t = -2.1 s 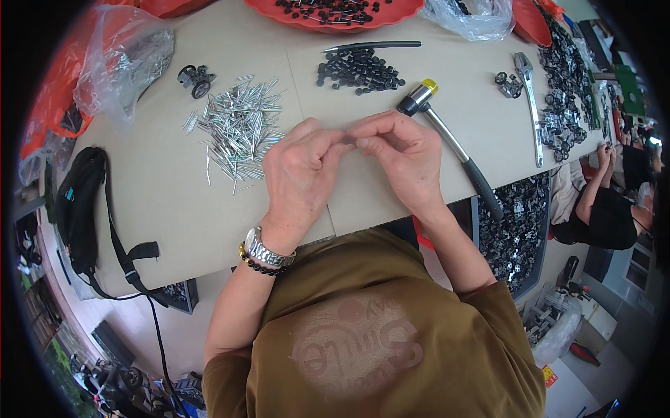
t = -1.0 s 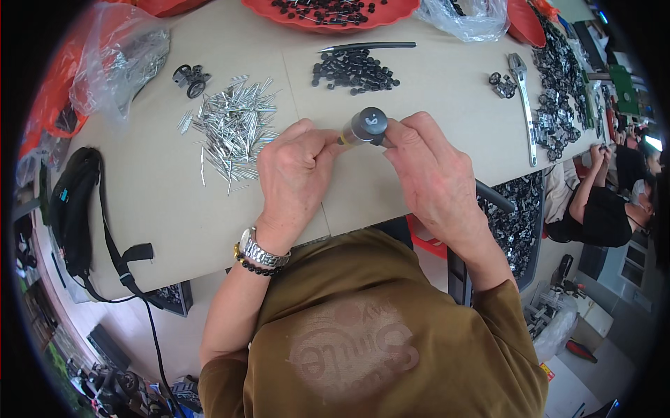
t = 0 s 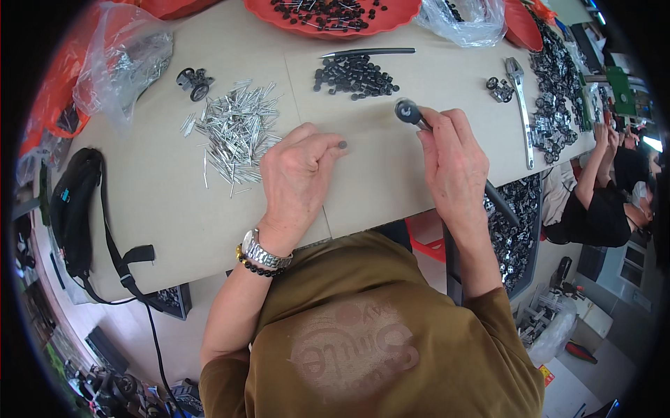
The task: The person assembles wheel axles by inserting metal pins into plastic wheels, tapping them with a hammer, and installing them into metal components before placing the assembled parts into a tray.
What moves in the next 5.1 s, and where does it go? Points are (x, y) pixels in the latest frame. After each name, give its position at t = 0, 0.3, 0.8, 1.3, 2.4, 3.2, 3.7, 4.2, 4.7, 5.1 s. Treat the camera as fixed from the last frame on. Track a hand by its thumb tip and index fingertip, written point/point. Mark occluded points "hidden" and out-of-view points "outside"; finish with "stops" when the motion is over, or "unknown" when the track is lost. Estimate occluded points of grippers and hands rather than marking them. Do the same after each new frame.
metal chassis with black wheels: (195, 83) (195, 83) (195, 83) (195, 83) (292, 118) (327, 166) (332, 176) (337, 186) (336, 186) (323, 185)
axle pin with small black wheels: (341, 145) (331, 138) (335, 139) (364, 137) (343, 132) (345, 157) (343, 161) (354, 177) (348, 176) (336, 174)
left hand: (333, 148)/(335, 142) (335, 142)/(332, 137) (334, 138)/(346, 140) (316, 140)/(316, 117) (287, 115)/(286, 99) (335, 163)/(325, 149) (336, 166)/(334, 158) (342, 195)/(325, 171) (344, 198)/(322, 176) (319, 172)/(317, 170)
right hand: (422, 136)/(419, 114) (426, 139)/(426, 121) (346, 155)/(359, 143) (375, 144)/(374, 129) (350, 151)/(358, 133) (355, 159)/(360, 150) (353, 169)/(362, 159) (353, 181)/(369, 173) (348, 178)/(365, 177) (336, 184)/(360, 168)

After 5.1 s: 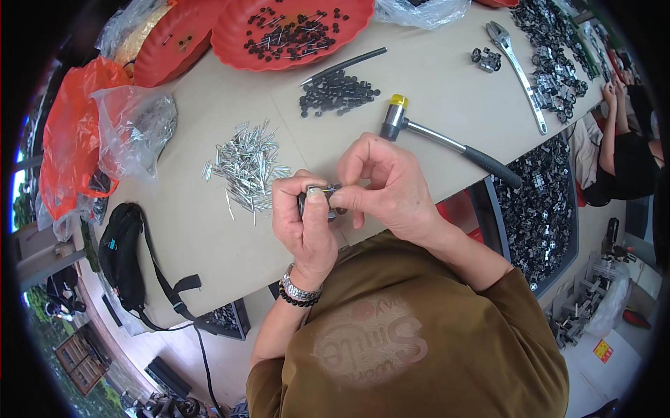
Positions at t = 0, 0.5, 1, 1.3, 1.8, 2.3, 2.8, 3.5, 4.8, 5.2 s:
metal chassis with black wheels: (319, 202) (339, 194) (341, 195) (336, 192) (308, 176) (254, 115) (236, 113) stops
axle pin with small black wheels: (332, 189) (357, 182) hidden hidden hidden hidden hidden hidden hidden hidden
thin metal axle pin: hidden hidden hidden hidden hidden hidden hidden (306, 181) (332, 156) (331, 158)
left hand: (315, 191)/(316, 189) (357, 194)/(339, 182) (367, 190)/(342, 179) (366, 195)/(335, 182) (322, 167)/(305, 167) (256, 95)/(244, 105) (213, 130)/(217, 112) (293, 179)/(296, 147) (326, 153)/(323, 154) (327, 154)/(324, 155)
right hand: (335, 198)/(352, 178) (355, 188)/(364, 168) (351, 184)/(358, 172) (354, 186)/(358, 175) (336, 116)/(349, 111) (344, 69)/(357, 58) (334, 115)/(331, 108) (335, 180)/(338, 166) (445, 131)/(442, 127) (443, 129)/(440, 124)

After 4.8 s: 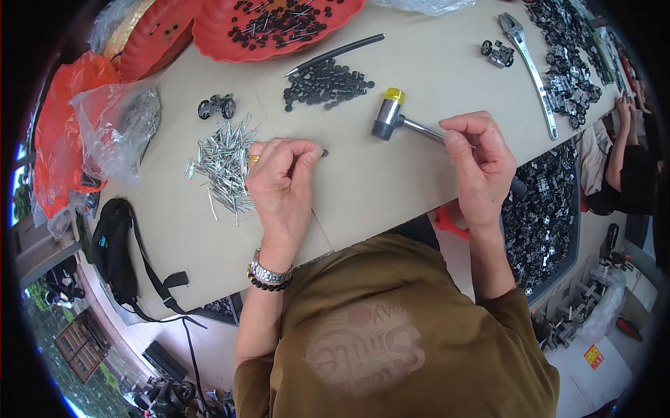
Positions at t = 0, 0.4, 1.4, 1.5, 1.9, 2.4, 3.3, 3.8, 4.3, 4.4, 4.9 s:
mallet with yellow tip and black grip: (440, 137) (440, 137) (440, 137) (440, 137) (440, 137) (440, 137) (440, 137) (441, 141) (401, 188) (399, 189) (416, 163)
thin metal axle pin: (319, 154) (318, 156) hidden hidden hidden hidden hidden (330, 174) stops
left hand: (313, 150)/(310, 151) (314, 151)/(310, 152) (310, 164)/(322, 157) (312, 171)/(322, 164) (323, 177)/(323, 178) (325, 180)/(322, 181) (326, 181)/(321, 180) (324, 177)/(322, 176) (322, 178)/(321, 174) (322, 179)/(321, 174) (324, 171)/(318, 173)
right hand: (445, 132)/(442, 127) (443, 129)/(441, 124) (363, 115)/(355, 108) (350, 107)/(340, 102) (351, 123)/(350, 122) (337, 178)/(335, 169) (348, 186)/(336, 179) (432, 142)/(425, 120) (402, 192)/(370, 166) (403, 195)/(368, 168) (411, 173)/(385, 142)

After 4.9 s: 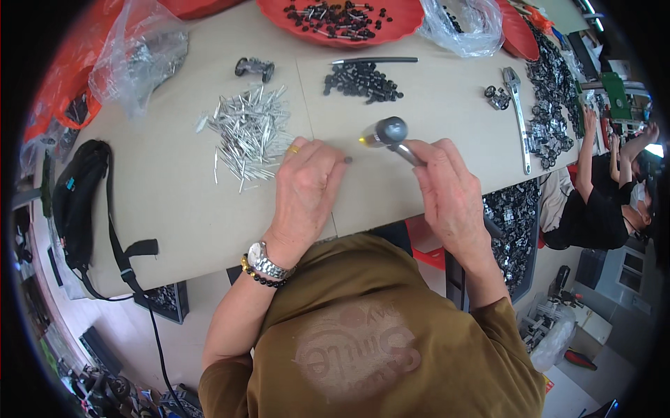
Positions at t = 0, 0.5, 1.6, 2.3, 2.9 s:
mallet with yellow tip and black grip: (429, 169) (438, 160) (436, 159) (442, 160) hidden
pile of small black wheels: (361, 83) (361, 83) (361, 83) (356, 90) (365, 102)
left hand: (341, 163)/(337, 162) (336, 52)/(329, 40) (293, 163)/(286, 158) (284, 158)/(282, 157) (299, 167)/(302, 163)
right hand: (421, 178)/(409, 147) (427, 157)/(429, 135) (420, 152)/(425, 123) (331, 159)/(354, 94) (412, 90)/(406, 66)

